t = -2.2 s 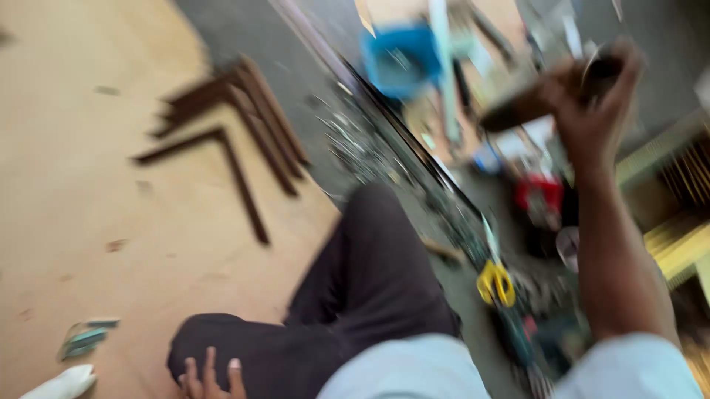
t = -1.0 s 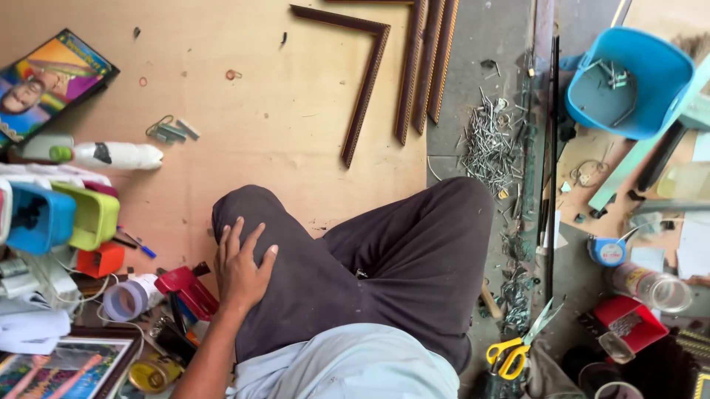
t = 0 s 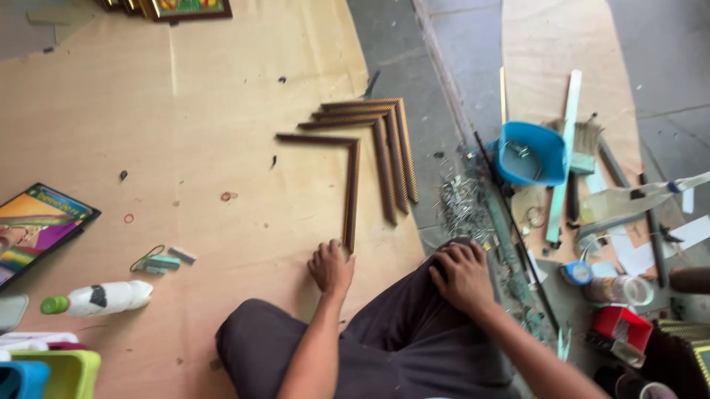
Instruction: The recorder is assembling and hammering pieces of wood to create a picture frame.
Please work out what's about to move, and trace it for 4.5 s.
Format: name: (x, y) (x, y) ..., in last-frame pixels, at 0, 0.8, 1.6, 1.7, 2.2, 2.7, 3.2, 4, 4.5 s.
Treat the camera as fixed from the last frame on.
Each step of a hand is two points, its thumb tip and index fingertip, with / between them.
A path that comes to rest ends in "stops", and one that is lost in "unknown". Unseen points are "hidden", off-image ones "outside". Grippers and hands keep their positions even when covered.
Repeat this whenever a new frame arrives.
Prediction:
L-shaped brown frame half: (352, 194) (359, 176) (390, 235) (385, 242) (379, 259) (345, 265) (302, 272) (322, 243) (336, 239)
L-shaped brown frame half: (384, 172) (371, 155) (365, 251) (359, 256) (363, 267) (376, 269) (370, 258) (355, 247) (357, 256)
left hand: (351, 255)/(337, 243) (340, 246)/(323, 239) (262, 280)/(257, 270) (280, 286)/(277, 276) (308, 284)/(307, 271) (298, 277)/(293, 265) (285, 282)/(281, 274) (335, 232)/(355, 219) (342, 237)/(367, 226)
right hand: (431, 269)/(436, 253) (381, 213)/(381, 195) (385, 244)/(379, 232) (389, 225)/(389, 212) (387, 219)/(396, 210) (395, 225)/(398, 217) (404, 218)/(411, 207) (412, 239)/(414, 230) (415, 241)/(417, 229)

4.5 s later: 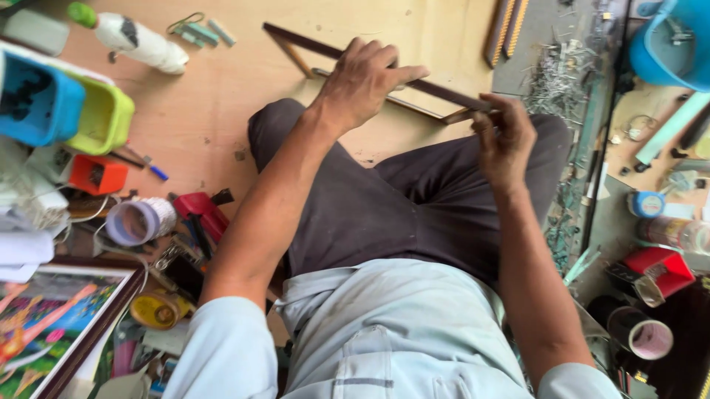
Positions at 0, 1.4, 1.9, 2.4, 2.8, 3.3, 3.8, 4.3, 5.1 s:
L-shaped brown frame half: (377, 65) (361, 59) (340, 51) (339, 53) (334, 51) (332, 51) (339, 50) (335, 49) (341, 47)
L-shaped brown frame half: (394, 101) (322, 94) (337, 86) (340, 86) (341, 84) (337, 85) (346, 84) (342, 84) (341, 89)
left hand: (385, 68)/(422, 67) (403, 72)/(424, 65) (443, 86)/(446, 69) (441, 92)/(446, 73) (442, 94)/(445, 72) (442, 92)/(443, 74) (446, 96)/(451, 76) (436, 85)/(445, 70) (461, 110)/(421, 82)
right hand: (473, 110)/(483, 96) (458, 99)/(469, 97) (449, 89)/(449, 83) (471, 83)/(441, 88) (461, 82)/(440, 89) (466, 80)/(437, 88) (465, 82)/(437, 88) (460, 81)/(455, 73) (451, 88)/(458, 78)

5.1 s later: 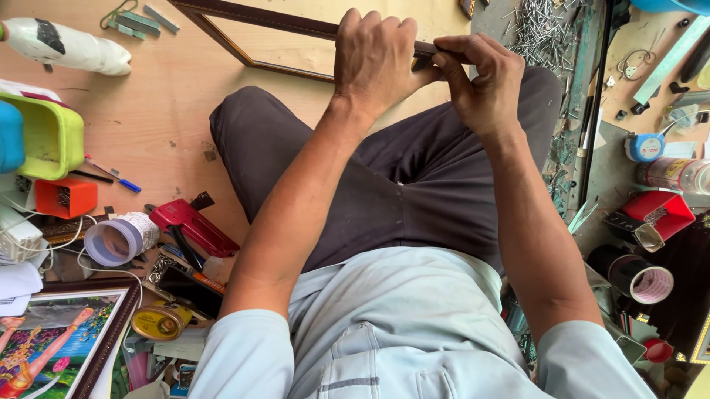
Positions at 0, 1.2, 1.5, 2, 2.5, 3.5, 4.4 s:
L-shaped brown frame half: (305, 25) (298, 29) (314, 26) (308, 17) (298, 20) (319, 37) (329, 29)
L-shaped brown frame half: (313, 75) (300, 59) (317, 55) (315, 41) (303, 32) (434, 74) (440, 74)
left hand: (449, 76)/(401, 51) (424, 53)/(383, 57) (427, 51)/(384, 59) (427, 50)/(388, 58) (432, 47)/(387, 56) (435, 66)/(376, 74) (424, 61)/(377, 64)
right hand: (435, 54)/(441, 42) (579, 98)/(579, 96) (551, 116)/(556, 113) (539, 101)/(544, 107) (570, 103)/(573, 97) (588, 79)/(582, 70) (631, 176)/(634, 173)

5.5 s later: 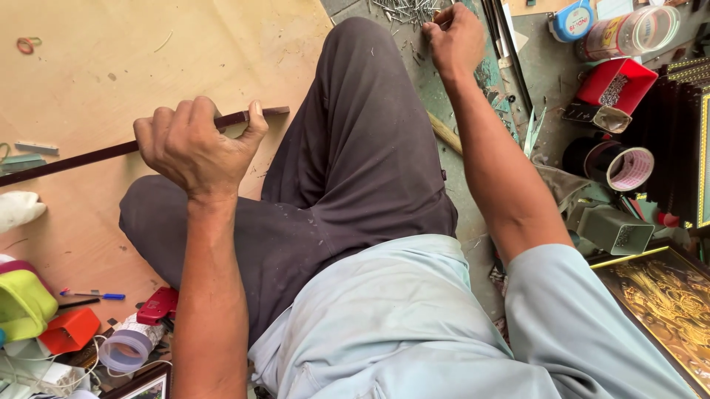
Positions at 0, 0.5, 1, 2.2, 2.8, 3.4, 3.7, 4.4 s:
L-shaped brown frame half: (117, 151) (109, 152) (107, 147) (140, 136) (136, 137) (107, 148) (107, 152) (122, 145)
L-shaped brown frame half: (276, 111) (268, 114) (139, 158) (146, 155) (145, 155) (116, 156) (135, 156) (138, 151)
wooden-handled hammer: (445, 134) (445, 134) (445, 134) (445, 134) (445, 134) (445, 134) (445, 134) (448, 106)
small steel nail: hidden hidden (378, 40) (246, 106) (248, 110) stops
left hand: (258, 100)/(213, 140) (248, 98)/(208, 138) (262, 93)/(223, 119) (281, 92)/(234, 111) (280, 95)/(231, 114) (260, 88)/(233, 109) (265, 94)/(230, 120) (263, 93)/(228, 125)
right hand: (426, 24)/(436, 24) (428, 27)/(434, 29) (374, 46)/(372, 37) (249, 98)/(252, 100) (257, 110)/(247, 101) (264, 119)/(219, 67) (442, 57)/(453, 33) (454, 126)/(465, 111)

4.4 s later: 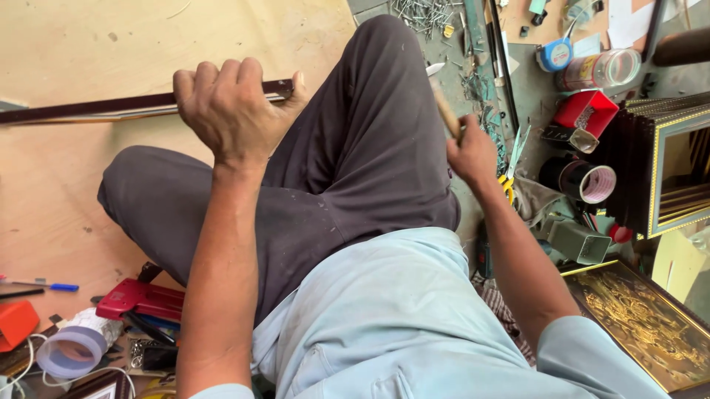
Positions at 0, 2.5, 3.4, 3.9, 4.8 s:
L-shaped brown frame half: (139, 104) (286, 84) (128, 105) (122, 97) (115, 103)
L-shaped brown frame half: (155, 113) hidden (152, 127) (155, 112) (146, 113)
wooden-handled hammer: (448, 115) (333, 115) (469, 158) (472, 204) (472, 204)
left hand: (300, 71)/(252, 100) (296, 68)/(273, 88) (285, 79)/(254, 70) (267, 81)/(249, 87) (242, 79)/(244, 74)
right hand: (451, 135)/(462, 123) (428, 119)/(408, 109) (476, 147)/(482, 138) (466, 159)/(472, 157) (464, 110)/(467, 112)

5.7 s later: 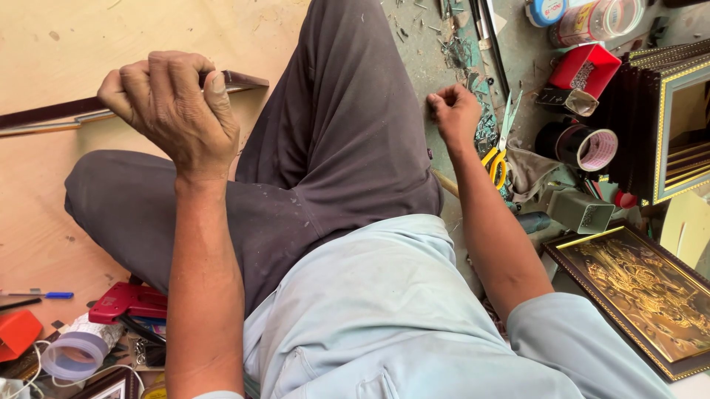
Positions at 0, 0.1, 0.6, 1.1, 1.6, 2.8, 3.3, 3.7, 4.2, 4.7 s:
L-shaped brown frame half: (61, 110) (66, 107) (78, 109) (78, 99) (73, 99) (71, 102) (80, 92) stops
L-shaped brown frame half: (98, 115) (99, 114) (255, 79) (261, 69) (260, 72) (257, 74) (262, 67) stops
left hand: (209, 77)/(209, 77) (209, 75)/(209, 75) (225, 87)/(207, 74) (232, 82)/(218, 69) (230, 83)/(219, 75) (227, 82)/(217, 74) (230, 83)/(220, 71) stops
right hand: (431, 95)/(437, 97) (433, 97)/(437, 99) (601, 54)/(608, 49) (458, 34)/(460, 30) (469, 28)/(475, 32) (458, 31)/(466, 31) (508, 8)/(517, 10) outside/(512, 3) (469, 6)/(472, 7) (466, 8)/(475, 6)

